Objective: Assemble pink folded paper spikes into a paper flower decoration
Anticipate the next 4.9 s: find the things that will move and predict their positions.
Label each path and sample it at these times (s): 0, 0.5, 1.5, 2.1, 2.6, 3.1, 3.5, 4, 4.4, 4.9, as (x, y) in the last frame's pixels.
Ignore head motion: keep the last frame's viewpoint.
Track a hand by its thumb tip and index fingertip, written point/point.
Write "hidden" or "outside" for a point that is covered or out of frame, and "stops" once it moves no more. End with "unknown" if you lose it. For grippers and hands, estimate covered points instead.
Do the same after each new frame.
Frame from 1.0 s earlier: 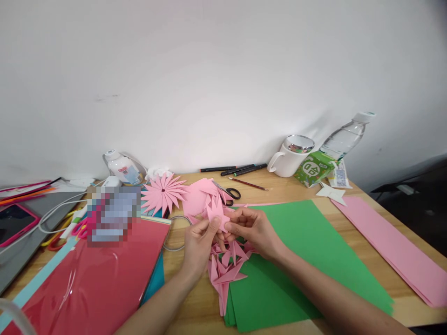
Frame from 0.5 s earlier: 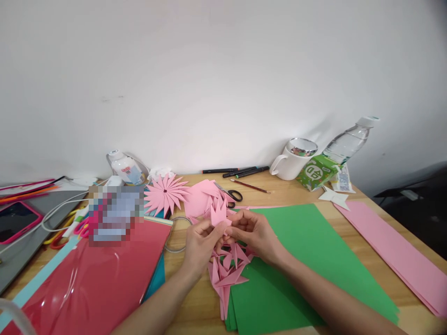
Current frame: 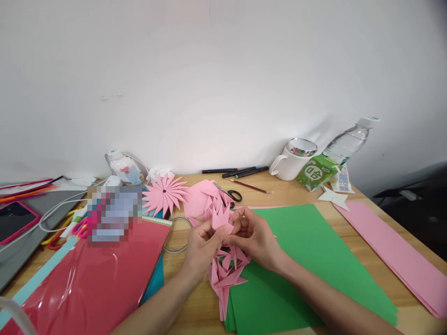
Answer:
fan of joined pink paper spikes: (222, 220) (225, 218) (222, 219) (216, 215) (179, 196) (181, 196) (154, 192) (163, 194) (164, 199) hidden
white tape roll: (178, 234) (178, 234) (178, 234) (178, 234) (178, 234) (176, 239) (174, 243) (189, 218) (189, 212) (184, 210)
pile of pink folded paper spikes: (228, 266) (228, 266) (228, 266) (228, 266) (231, 237) (234, 234) (235, 235) (229, 244) stops
left hand: (230, 227)/(223, 239) (237, 231)/(237, 233) (232, 228)/(228, 252) (223, 221)/(219, 242) (191, 199)/(191, 206) (193, 201)/(187, 210) (168, 193)/(170, 198) (180, 197)/(179, 202) (176, 202)/(173, 205) unknown
right hand: (222, 239)/(232, 224) (229, 240)/(237, 219) (224, 245)/(231, 226) (223, 236)/(228, 214) (216, 275)/(215, 268) (196, 255)/(188, 251) (187, 251)/(179, 252) (205, 209)/(200, 208) (205, 200)/(200, 199) (193, 217)/(190, 213)

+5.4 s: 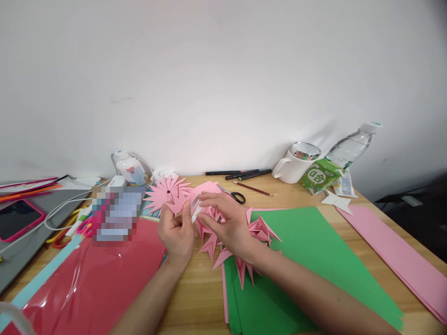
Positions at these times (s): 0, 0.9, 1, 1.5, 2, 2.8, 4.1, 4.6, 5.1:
fan of joined pink paper spikes: hidden (186, 199) (186, 199) (190, 198) (190, 196) (194, 196) (203, 197) (206, 198) (210, 200)
white tape roll: (195, 209) (199, 216) (199, 216) (209, 219) (206, 221) (216, 213) (214, 229) (234, 223) (230, 226)
right hand: (202, 214)/(199, 207) (206, 205)/(205, 207) (206, 205)/(205, 207) (209, 201)/(208, 204) (208, 203)/(207, 203) (216, 190)/(220, 190) (214, 199)/(217, 203) (219, 201)/(227, 193) (211, 207)/(223, 198)

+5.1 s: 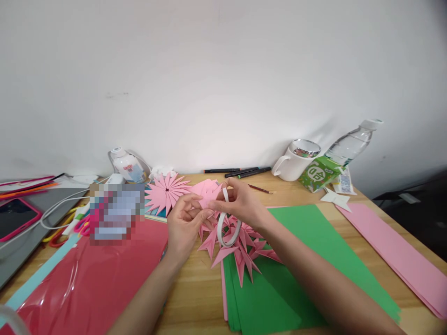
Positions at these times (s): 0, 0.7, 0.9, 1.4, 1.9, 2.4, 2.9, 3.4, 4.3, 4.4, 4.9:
fan of joined pink paper spikes: (208, 198) (213, 199) (212, 200) (213, 200) (211, 198) (208, 199) (186, 193) (171, 192) (163, 188) (160, 189) (164, 192)
white tape roll: (229, 224) (233, 219) (231, 220) (229, 220) (228, 221) (227, 222) (206, 216) (197, 209) stops
black-handled scissors: hidden hidden hidden hidden hidden hidden hidden (232, 195) (244, 184) (249, 187) (234, 222)
left hand: (214, 208)/(201, 198) (216, 211)/(207, 196) (213, 209)/(206, 197) (209, 210)/(205, 198) (216, 208)/(208, 198) (220, 212)/(216, 217) (195, 200)/(195, 211) (180, 203)/(181, 209) (177, 197)/(178, 208) (174, 197)/(177, 207) (176, 201)/(179, 207)
right hand: (210, 205)/(222, 195) (218, 202)/(226, 191) (218, 204)/(225, 194) (216, 203)/(224, 195) (216, 203)/(225, 195) (213, 203)/(226, 193) (218, 187)/(212, 192) (239, 196)/(233, 192) (254, 189)/(246, 179) (247, 196)/(242, 184) (224, 235)/(222, 226)

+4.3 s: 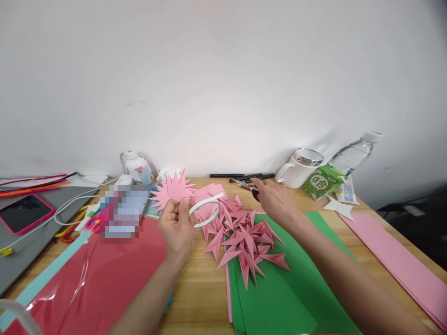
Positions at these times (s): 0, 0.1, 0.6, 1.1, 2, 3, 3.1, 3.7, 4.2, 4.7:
fan of joined pink paper spikes: (177, 189) (174, 189) (177, 193) (180, 193) (215, 201) (223, 206) (224, 205) (223, 203) (206, 195) (177, 188)
white tape roll: (204, 212) (203, 211) (205, 212) (207, 213) (232, 241) (235, 244) (235, 244) (235, 250) (222, 227) (206, 212)
black-handled scissors: (250, 189) (255, 191) (243, 223) (245, 222) (286, 227) (289, 231) (289, 231) (289, 231) (289, 231) (284, 227)
left hand: (189, 198)/(189, 208) (187, 198)/(188, 207) (188, 201)/(190, 207) (190, 203)/(192, 209) (218, 212)/(217, 224) (226, 214)/(214, 225) (226, 214)/(214, 225) (226, 215)/(226, 219) (212, 203)/(204, 215) (191, 198)/(185, 211)
right hand: (260, 194)/(252, 184) (253, 200)/(248, 189) (234, 235)/(230, 227) (234, 230)/(236, 227) (294, 229)/(280, 214) (235, 198)/(232, 197) (235, 199)/(231, 198) (230, 200)/(231, 195) (265, 189)/(260, 191) (294, 235)/(283, 221)

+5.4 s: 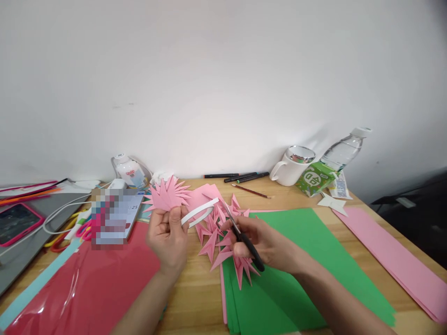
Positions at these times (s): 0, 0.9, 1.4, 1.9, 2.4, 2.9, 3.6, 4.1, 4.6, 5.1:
fan of joined pink paper spikes: (166, 197) (171, 198) (171, 198) (170, 197) (162, 195) (166, 200) (168, 201) (173, 202) (181, 191) (213, 215)
white tape roll: (198, 214) (202, 217) (201, 217) (201, 217) (195, 214) (198, 216) (199, 217) (201, 218) (208, 231) (208, 245)
black-handled scissors: (241, 237) (232, 229) (233, 229) (235, 226) (239, 222) (227, 236) (227, 232) (233, 228) (271, 219) (274, 218)
left hand: (179, 206)/(176, 212) (183, 209)/(180, 215) (183, 210)/(180, 215) (182, 209)/(179, 215) (176, 205)/(173, 217) (177, 209)/(176, 217) (179, 210)/(177, 215) (183, 212)/(181, 220) (192, 204)/(186, 216) (215, 226)/(204, 235)
right hand: (233, 254)/(222, 231) (220, 243)/(214, 231) (222, 247)/(217, 232) (223, 244)/(224, 234) (232, 232)/(230, 223) (220, 248)/(215, 242) (215, 245)/(220, 243) (224, 238)/(239, 236) (277, 220)/(265, 208) (268, 206)/(260, 207)

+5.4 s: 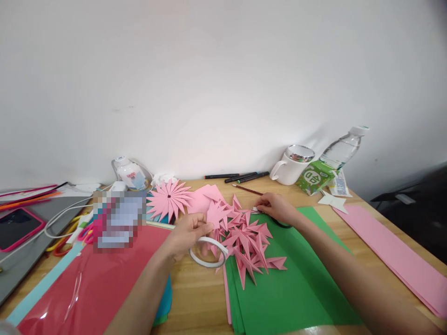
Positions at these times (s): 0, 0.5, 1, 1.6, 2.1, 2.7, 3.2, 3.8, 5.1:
fan of joined pink paper spikes: (217, 216) (209, 204) (199, 197) (203, 198) stops
white tape roll: (207, 252) (206, 241) stops
small piece of white tape: (255, 209) (258, 196) (213, 199) hidden hidden (206, 199) hidden hidden hidden
left hand: (219, 225)/(207, 233) (212, 211)/(204, 222) (204, 208)/(201, 217) (210, 211)/(206, 220) (211, 212)/(210, 218) (208, 209)/(202, 214) (211, 211)/(204, 213) (207, 210)/(200, 213) (208, 214)/(201, 217)
right hand: (258, 207)/(256, 212) (254, 198)/(256, 203) (212, 198)/(214, 205) (208, 206)/(218, 190) (210, 205)/(221, 186) (209, 196)/(211, 204) (209, 204)/(216, 196) (207, 203)/(212, 201) (210, 205)/(208, 204)

